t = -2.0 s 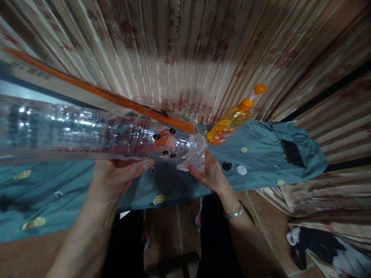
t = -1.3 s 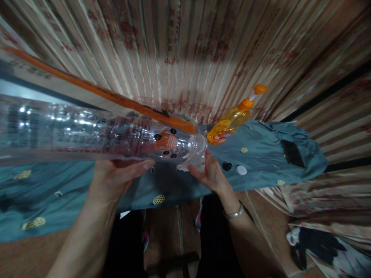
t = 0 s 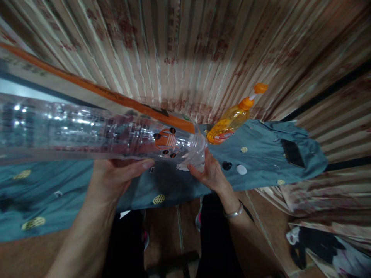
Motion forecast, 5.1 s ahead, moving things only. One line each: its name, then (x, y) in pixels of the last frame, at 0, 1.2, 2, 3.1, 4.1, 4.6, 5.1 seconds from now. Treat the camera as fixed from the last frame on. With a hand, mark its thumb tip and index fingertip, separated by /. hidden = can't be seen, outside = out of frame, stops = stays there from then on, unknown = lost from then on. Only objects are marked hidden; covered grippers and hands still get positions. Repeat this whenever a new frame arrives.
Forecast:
left hand: (162, 160)/(129, 111) (159, 160)/(127, 111) (162, 164)/(140, 143) (161, 160)/(141, 147) (158, 162)/(134, 139) (161, 165)/(138, 146) (161, 161)/(138, 146)

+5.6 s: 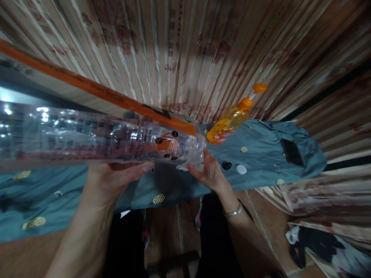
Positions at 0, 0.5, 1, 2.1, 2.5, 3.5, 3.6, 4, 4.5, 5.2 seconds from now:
left hand: (161, 162)/(135, 148) (156, 161)/(137, 129) (152, 160)/(127, 117) (148, 159)/(130, 140) (148, 159)/(127, 139) (147, 161)/(124, 142) (145, 161)/(123, 146) (149, 161)/(124, 155) (156, 160)/(138, 143) (154, 161)/(133, 135)

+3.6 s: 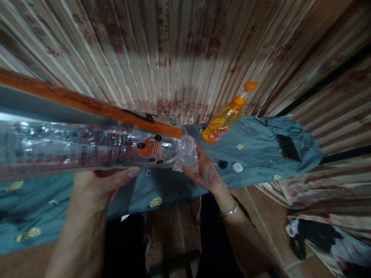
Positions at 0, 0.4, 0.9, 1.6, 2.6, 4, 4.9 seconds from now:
left hand: (136, 167)/(112, 153) (139, 167)/(113, 162) (146, 166)/(126, 150) (144, 167)/(120, 142) (146, 166)/(103, 115) (149, 165)/(107, 119) (146, 168)/(110, 122)

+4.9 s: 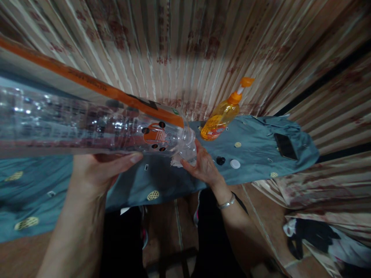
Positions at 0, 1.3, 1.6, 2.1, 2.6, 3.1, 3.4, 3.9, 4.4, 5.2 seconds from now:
left hand: (144, 155)/(110, 108) (145, 152)/(117, 105) (144, 153)/(113, 105) (147, 151)/(125, 126) (149, 152)/(129, 133) (146, 152)/(118, 120) (147, 152)/(132, 134) (148, 149)/(134, 134) stops

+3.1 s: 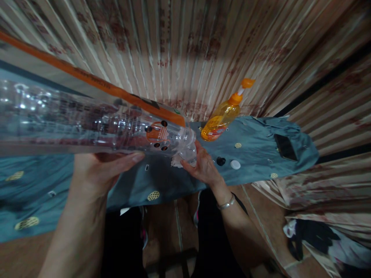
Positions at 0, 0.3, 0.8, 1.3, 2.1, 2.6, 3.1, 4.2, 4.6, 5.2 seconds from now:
left hand: (147, 152)/(119, 120) (147, 151)/(133, 134) (149, 149)/(135, 134) (150, 150)/(135, 135) (149, 151)/(136, 136) (146, 152)/(132, 137) (147, 151)/(129, 128) (148, 152)/(127, 124) (148, 151)/(120, 108) (144, 153)/(133, 137)

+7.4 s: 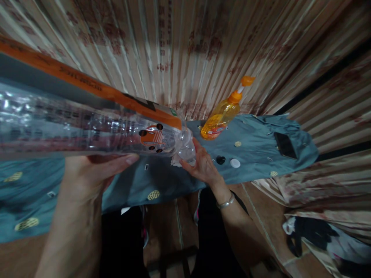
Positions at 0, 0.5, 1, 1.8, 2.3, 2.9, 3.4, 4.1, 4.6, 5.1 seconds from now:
left hand: (138, 154)/(109, 136) (138, 152)/(110, 112) (140, 154)/(109, 106) (139, 156)/(128, 137) (143, 152)/(94, 98) (140, 158)/(109, 115) (144, 153)/(127, 130) (146, 155)/(99, 100) (144, 156)/(113, 109) (142, 164)/(122, 132)

